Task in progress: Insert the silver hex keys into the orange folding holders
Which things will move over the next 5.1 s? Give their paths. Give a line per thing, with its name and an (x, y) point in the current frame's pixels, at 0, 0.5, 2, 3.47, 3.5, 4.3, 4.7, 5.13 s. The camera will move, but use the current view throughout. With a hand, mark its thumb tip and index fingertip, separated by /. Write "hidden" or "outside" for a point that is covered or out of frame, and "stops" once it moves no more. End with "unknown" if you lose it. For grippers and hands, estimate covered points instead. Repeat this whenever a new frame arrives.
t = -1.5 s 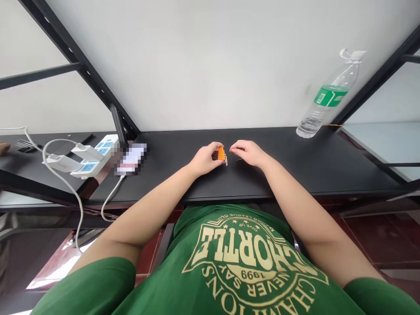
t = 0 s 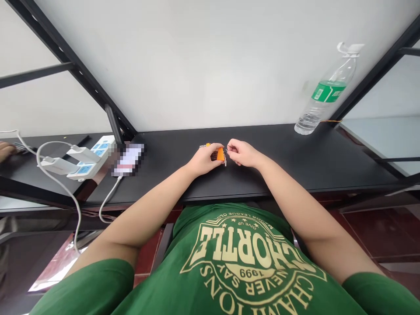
left hand: (221, 162)/(223, 148) (221, 162)/(224, 149) (223, 162)/(223, 151) (224, 164)/(227, 157) (223, 163)/(227, 156) (222, 164)/(222, 151) stops
right hand: (229, 156)/(231, 153) (228, 152)/(229, 153) (226, 145)/(232, 150) (223, 151)/(232, 156) stops

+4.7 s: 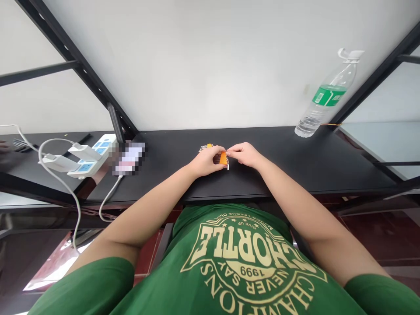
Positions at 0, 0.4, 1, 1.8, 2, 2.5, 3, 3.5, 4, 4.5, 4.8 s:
orange hex key holder: (223, 158) (223, 158) (223, 158) (223, 157) (225, 157) (223, 156) (222, 155) (221, 155) (221, 153) (238, 143) (241, 142)
orange hex key holder: (209, 145) (209, 145) (209, 145) (209, 145) (209, 145) (209, 145) (209, 145) (209, 145) (209, 145) (210, 149) (212, 153)
left hand: (225, 166)/(225, 154) (225, 166)/(225, 154) (225, 166)/(225, 154) (226, 164)/(227, 153) (228, 165)/(229, 153) (226, 164)/(225, 151) (227, 162)/(223, 151) (227, 162)/(225, 153) (226, 160)/(223, 150) (215, 155)/(212, 146) (215, 156)/(214, 154)
right hand: (227, 153)/(225, 156) (226, 152)/(224, 156) (226, 152)/(228, 157) (224, 144)/(228, 149) (223, 146)/(228, 149) (223, 146)/(226, 152) (219, 151)/(222, 153) (222, 157)/(222, 154) (221, 161)/(220, 153) (237, 148)/(239, 144) (244, 144)/(246, 142)

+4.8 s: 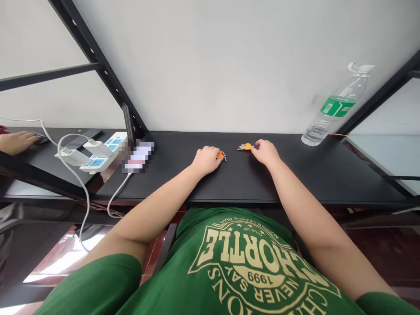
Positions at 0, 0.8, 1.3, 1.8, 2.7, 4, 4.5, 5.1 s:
bunch of silver hex keys: (224, 157) (229, 163) (231, 163) (231, 162) (233, 161) (236, 158) (241, 158) hidden
left hand: (222, 159)/(220, 157) (228, 165)/(224, 160) (228, 166)/(223, 160) (229, 165)/(224, 159) (229, 166)/(224, 159) (225, 163)/(220, 157) stops
right hand: (251, 149)/(253, 147) (228, 164)/(228, 162) (234, 162)/(235, 164) (236, 161)/(235, 161) (238, 159)/(240, 163) (245, 156)/(242, 155) (249, 158)/(248, 157) (227, 155)/(228, 156)

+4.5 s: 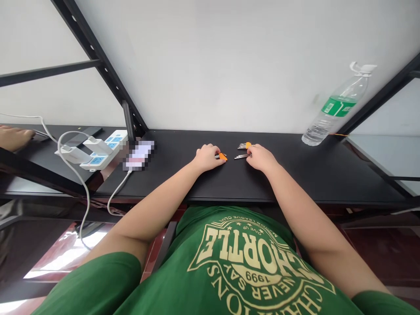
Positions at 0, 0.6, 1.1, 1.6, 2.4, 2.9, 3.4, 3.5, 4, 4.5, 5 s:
thin silver hex key: hidden hidden hidden hidden (235, 149) (248, 148) (249, 148) stops
left hand: (225, 161)/(220, 155) (227, 159)/(227, 152) (229, 159)/(231, 146) (229, 157)/(230, 143) (228, 158)/(229, 147) (226, 157)/(225, 148) stops
right hand: (250, 157)/(248, 156) (227, 154)/(229, 155) (231, 149)/(231, 153) (227, 147)/(227, 151) (233, 146)/(235, 149) (251, 147)/(250, 149) (252, 145)/(254, 147) (253, 144)/(255, 146) (257, 150)/(257, 152) (259, 150)/(258, 150) (260, 152)/(256, 154)

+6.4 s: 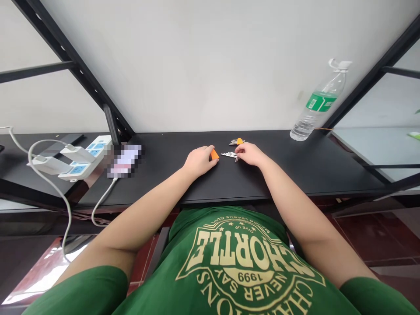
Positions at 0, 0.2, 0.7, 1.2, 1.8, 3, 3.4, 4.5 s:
right hand: (239, 154)/(235, 155) (240, 153)/(237, 155) (242, 155)/(240, 157) (241, 159)/(242, 159) (252, 150)/(248, 149) (248, 154)/(245, 157) (250, 157)/(247, 158) (241, 155)/(238, 159)

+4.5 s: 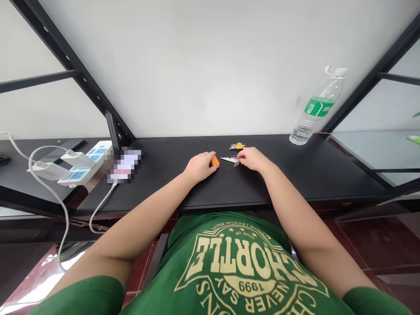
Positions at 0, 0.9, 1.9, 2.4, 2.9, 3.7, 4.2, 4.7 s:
orange hex key holder: (215, 161) (215, 161) (215, 161) (215, 161) (215, 161) (209, 155) (210, 154) (212, 156)
long silver hex key: hidden (238, 158) (238, 158) (238, 158) (237, 159) (220, 165) (221, 158) (222, 160)
right hand: (241, 159)/(238, 163) (246, 161)/(243, 162) (246, 155)/(242, 157) (250, 156)/(242, 156) (241, 161)/(242, 163) (228, 167)/(228, 169) (232, 159)/(230, 162) (233, 161)/(229, 165)

